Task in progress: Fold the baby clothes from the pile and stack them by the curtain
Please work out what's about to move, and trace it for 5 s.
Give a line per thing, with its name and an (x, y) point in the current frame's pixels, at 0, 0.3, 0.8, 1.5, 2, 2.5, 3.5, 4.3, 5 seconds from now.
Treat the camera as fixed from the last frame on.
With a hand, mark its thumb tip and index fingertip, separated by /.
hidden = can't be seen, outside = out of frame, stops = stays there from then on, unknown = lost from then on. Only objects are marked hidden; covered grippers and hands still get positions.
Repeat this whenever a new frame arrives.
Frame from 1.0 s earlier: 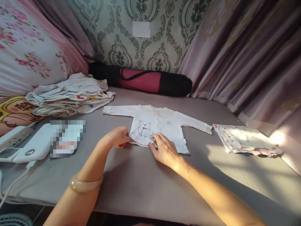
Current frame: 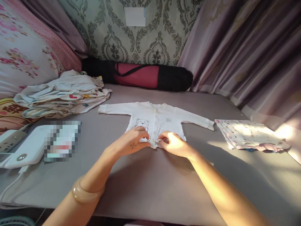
left hand: (148, 143)/(147, 141) (155, 144)/(152, 147) (148, 141)/(146, 146) (129, 139)/(131, 133) (124, 129)/(115, 135) unknown
right hand: (161, 141)/(160, 143) (162, 133)/(160, 135) (157, 145)/(158, 151) (134, 118)/(138, 111) (127, 132)/(132, 122) (109, 171)/(118, 148) (137, 138)/(137, 129) (170, 132)/(172, 124) (167, 126)/(166, 124)

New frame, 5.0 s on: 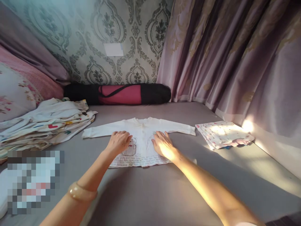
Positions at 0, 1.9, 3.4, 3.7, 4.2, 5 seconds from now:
left hand: (131, 137)/(130, 140) (163, 130)/(161, 122) (143, 121)/(144, 121) (142, 121)/(138, 118) (139, 119)/(141, 115) (132, 121)/(132, 120)
right hand: (152, 140)/(152, 137) (190, 116)/(191, 119) (174, 112)/(166, 114) (172, 118)/(168, 119) (157, 123)/(156, 120) (153, 124)/(158, 119)

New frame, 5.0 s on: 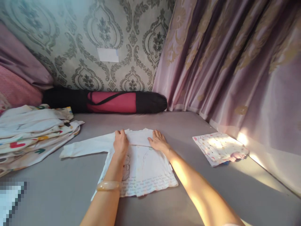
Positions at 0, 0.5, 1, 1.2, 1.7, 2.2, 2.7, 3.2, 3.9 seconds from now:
left hand: (125, 135)/(125, 132) (137, 141)/(138, 133) (134, 141)/(139, 135) (135, 139)/(140, 134) (140, 139)/(137, 134) (139, 140)/(136, 134) (139, 141)/(135, 134) (135, 140)/(133, 133) (105, 140)/(103, 134)
right hand: (149, 138)/(154, 131) (139, 143)/(139, 134) (139, 141)/(139, 134) (141, 139)/(140, 133) (146, 138)/(150, 131) (149, 137)/(154, 131) stops

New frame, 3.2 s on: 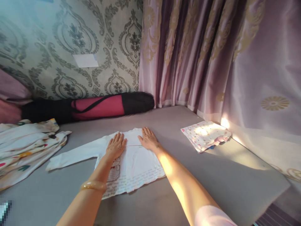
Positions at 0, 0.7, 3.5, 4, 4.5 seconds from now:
white baby shirt with bear print: (129, 159) (129, 159) hidden (120, 161) (125, 160)
left hand: (125, 140)/(123, 135) (94, 145)/(91, 140) unknown
right hand: (139, 136)/(143, 129) (139, 136)/(143, 129) (97, 147)/(101, 138) (127, 129)/(119, 134) (131, 125)/(125, 129)

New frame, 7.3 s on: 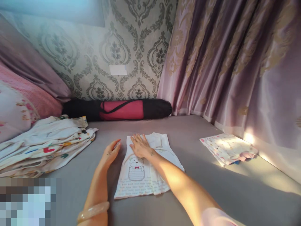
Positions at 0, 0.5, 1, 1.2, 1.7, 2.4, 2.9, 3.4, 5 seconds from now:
left hand: (122, 143)/(122, 141) (123, 142)/(122, 140) (135, 149)/(134, 143) (134, 150)/(134, 144) (137, 144)/(136, 141) (139, 147)/(138, 140) (145, 145)/(145, 139) (146, 167)/(146, 154) (124, 200)/(128, 192)
right hand: (131, 144)/(132, 137) (121, 145)/(123, 139) (140, 141)/(141, 135) (139, 142)/(141, 136) (153, 139)/(155, 134) (154, 141)/(154, 136) (153, 141)/(151, 136) (164, 161)/(159, 150) unknown

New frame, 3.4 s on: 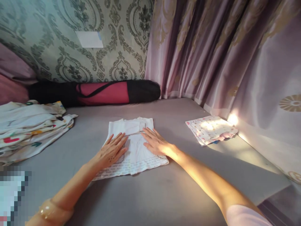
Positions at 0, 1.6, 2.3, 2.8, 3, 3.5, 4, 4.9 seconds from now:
white baby shirt with bear print: (131, 146) (132, 146) (132, 147) (130, 133) (131, 128) stops
left hand: (126, 149)/(129, 138) (100, 179)/(107, 172) (99, 176)/(108, 167) (104, 135)/(108, 135) (112, 118)/(112, 119) (110, 127)/(105, 126) (114, 127)/(115, 124) (130, 126)/(129, 121)

